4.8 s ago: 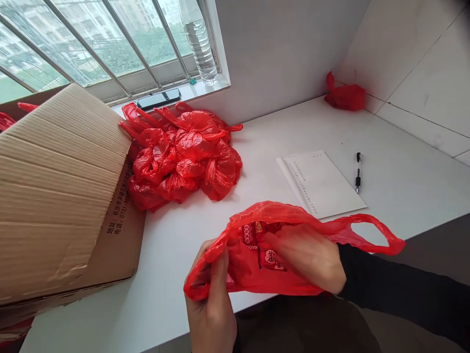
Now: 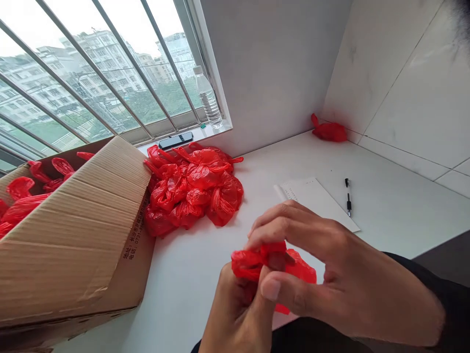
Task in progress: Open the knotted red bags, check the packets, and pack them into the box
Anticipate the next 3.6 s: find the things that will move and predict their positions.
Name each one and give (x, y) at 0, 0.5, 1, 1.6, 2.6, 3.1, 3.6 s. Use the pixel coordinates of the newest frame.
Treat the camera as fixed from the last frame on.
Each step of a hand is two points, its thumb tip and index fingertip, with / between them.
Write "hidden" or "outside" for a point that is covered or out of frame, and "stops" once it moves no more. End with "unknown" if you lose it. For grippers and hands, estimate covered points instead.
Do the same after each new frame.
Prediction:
red plastic bag of packets: (288, 277) (266, 272) (274, 275) (279, 283) (265, 265) (266, 270) (268, 278)
right hand: (260, 281)/(247, 258) (299, 255)/(290, 255) (281, 284)/(261, 238) (258, 249)/(253, 252) (292, 213)/(295, 221) (285, 211)/(287, 224) (268, 259)/(254, 238)

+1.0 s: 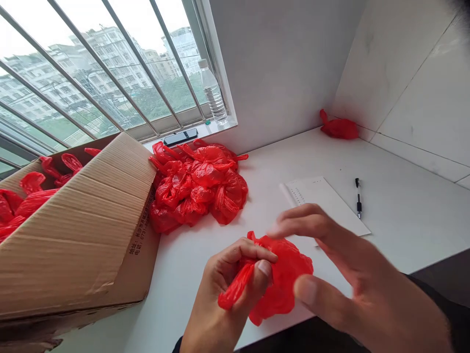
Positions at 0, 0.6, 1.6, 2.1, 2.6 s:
red plastic bag of packets: (279, 277) (284, 284) (270, 265) (270, 270) (272, 278)
left hand: (271, 260)/(273, 264) (258, 265)/(268, 254) (236, 278)/(228, 246) (233, 265)/(241, 245) (268, 271)/(264, 243)
right hand: (291, 293)/(269, 242) (264, 251)/(259, 254) (300, 214)/(302, 222) (292, 212)/(295, 225) (273, 259)/(259, 238)

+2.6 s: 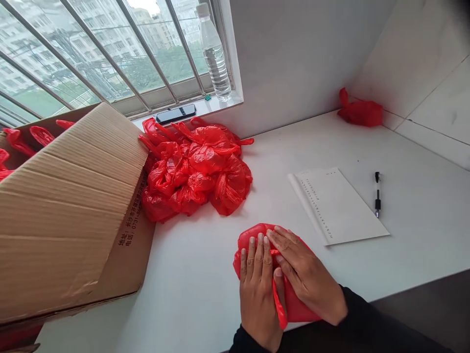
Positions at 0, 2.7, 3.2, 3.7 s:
red plastic bag of packets: (273, 273) (168, 162) stops
smaller red plastic bag of packets: (362, 112) (356, 102) (343, 119) (321, 147)
right hand: (279, 259)/(264, 235) (356, 115)/(361, 111) unknown

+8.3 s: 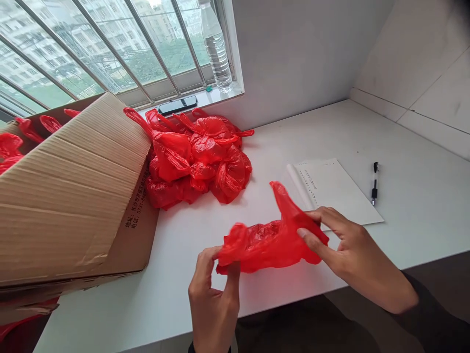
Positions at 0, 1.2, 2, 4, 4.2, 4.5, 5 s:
smaller red plastic bag of packets: (270, 243) (265, 253) (260, 258) stops
left hand: (235, 256)/(234, 253) (242, 267)/(237, 275) (222, 249)/(225, 251) (223, 249)/(226, 255) (223, 251)/(227, 258) stops
right hand: (303, 229)/(296, 222) (294, 257)/(262, 239) (284, 245)/(276, 250) unknown

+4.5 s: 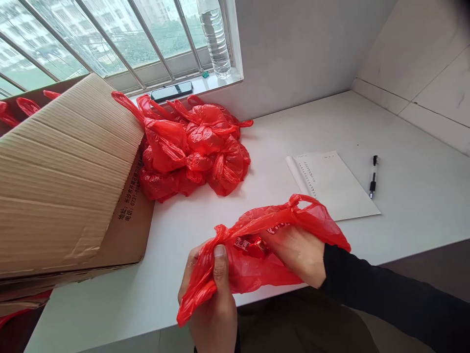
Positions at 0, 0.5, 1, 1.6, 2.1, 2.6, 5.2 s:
smaller red plastic bag of packets: (262, 250) (261, 251) (260, 250) (262, 250) hidden hidden (292, 287)
left hand: (220, 244)/(224, 250) (217, 244)/(222, 249) (217, 248)/(211, 244) (231, 284)/(202, 252) unknown

